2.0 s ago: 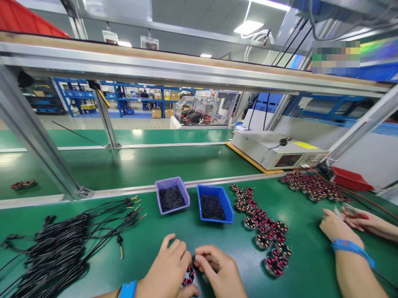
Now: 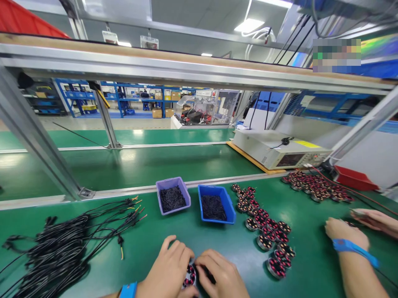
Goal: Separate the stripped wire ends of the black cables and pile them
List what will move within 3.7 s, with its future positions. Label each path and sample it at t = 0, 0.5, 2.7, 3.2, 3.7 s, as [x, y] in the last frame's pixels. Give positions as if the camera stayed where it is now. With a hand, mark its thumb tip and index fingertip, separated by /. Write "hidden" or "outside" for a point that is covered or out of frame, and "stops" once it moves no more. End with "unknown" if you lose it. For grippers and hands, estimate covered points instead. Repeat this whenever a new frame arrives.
small round motor stator with red windings: [189, 276] [188, 273] hidden [179, 251] hidden
left hand: [196, 294]/[192, 261] [187, 282]/[192, 260] unknown
right hand: [203, 263]/[195, 269] [208, 276]/[188, 264] unknown

